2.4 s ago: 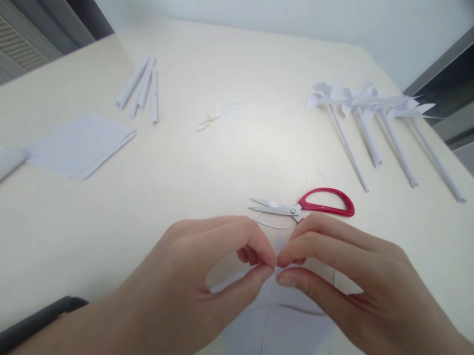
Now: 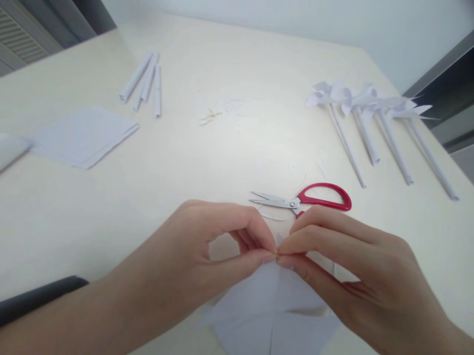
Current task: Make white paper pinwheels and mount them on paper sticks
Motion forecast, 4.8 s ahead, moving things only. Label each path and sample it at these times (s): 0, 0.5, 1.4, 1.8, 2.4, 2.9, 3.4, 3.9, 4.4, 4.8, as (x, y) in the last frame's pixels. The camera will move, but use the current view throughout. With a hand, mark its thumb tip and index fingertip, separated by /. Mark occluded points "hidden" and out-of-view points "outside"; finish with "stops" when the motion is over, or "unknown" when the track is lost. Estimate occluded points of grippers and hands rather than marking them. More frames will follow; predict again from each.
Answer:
white slit paper square: (273, 306) (268, 306) (268, 310) (268, 313) (264, 335) outside outside (255, 340) (262, 332) (251, 333)
small wooden toothpick piece: (276, 255) (273, 251) (275, 252) (276, 253) (276, 259) (283, 292) (279, 279) (277, 271) (278, 276) (277, 269)
left hand: (267, 250)/(276, 266) (264, 250)/(273, 265) (267, 254)/(274, 265) (270, 254)/(276, 263) (268, 264)/(275, 277) (276, 302)/(278, 312) (264, 282)/(270, 292) (261, 270)/(267, 282) (263, 275)/(270, 287) (259, 264)/(275, 284)
right hand: (287, 253)/(286, 267) (287, 258)/(284, 269) (291, 258)/(291, 273) (289, 257)/(298, 274) (286, 263)/(292, 278) (287, 287)/(292, 297) (282, 280)/(286, 281) (281, 272)/(282, 273) (284, 271)/(281, 273) (287, 270)/(275, 271)

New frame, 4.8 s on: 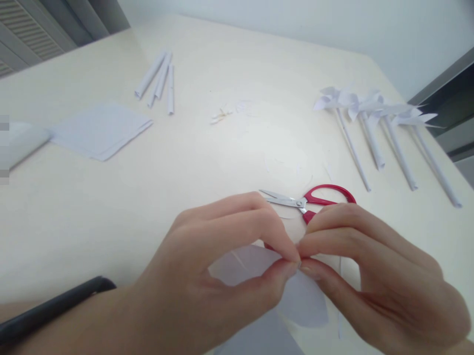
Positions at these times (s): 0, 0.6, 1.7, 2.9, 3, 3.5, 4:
white slit paper square: (280, 316) (282, 307) (277, 305) (281, 310) (284, 311) (281, 305) (283, 302)
small wooden toothpick piece: (298, 263) (298, 254) hidden hidden hidden (293, 247) (296, 247)
left hand: (283, 258)/(301, 274) (292, 256)/(297, 257) (296, 257)/(275, 236) (291, 266)/(297, 265) (296, 270)/(301, 263) (298, 256)/(289, 252) (299, 256)/(290, 255)
right hand: (308, 264)/(298, 264) (310, 258)/(303, 259) (301, 255)/(308, 262) (301, 253)/(311, 265) (302, 251)/(312, 265) (298, 248)/(300, 255) (300, 249)/(300, 253)

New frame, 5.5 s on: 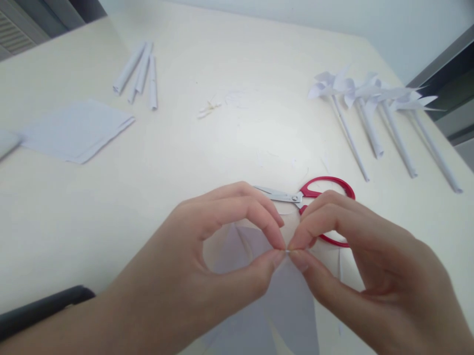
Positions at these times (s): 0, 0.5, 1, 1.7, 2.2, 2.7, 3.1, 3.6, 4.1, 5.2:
white slit paper square: (270, 301) (261, 301) (254, 287) (252, 278) (255, 273) (254, 275) (255, 277) (250, 272) (248, 277) (253, 270)
red-handled scissors: (305, 199) (305, 199) (316, 195) (311, 229) (317, 228) (312, 220) (311, 221) (326, 216) (304, 186) (292, 190)
small wooden toothpick piece: (287, 250) (279, 246) (271, 227) (268, 219) (265, 213) (265, 216) (264, 217) (265, 213) hidden hidden
left hand: (276, 250)/(283, 258) (269, 242)/(272, 256) (261, 226)/(262, 235) (251, 220)/(259, 224) (263, 215)/(255, 217) (259, 223)/(255, 218) (254, 221)/(255, 220) (258, 218)/(255, 220) (256, 209)/(253, 219) (245, 194)/(239, 204)
right hand: (305, 255)/(301, 264) (315, 231)/(312, 228) (318, 208)/(319, 198) (296, 249)/(325, 223) (308, 251)/(323, 218) (304, 246)/(320, 220) (326, 246)/(320, 218) (311, 233)/(333, 221) (307, 200)/(311, 184) (306, 244)/(324, 257)

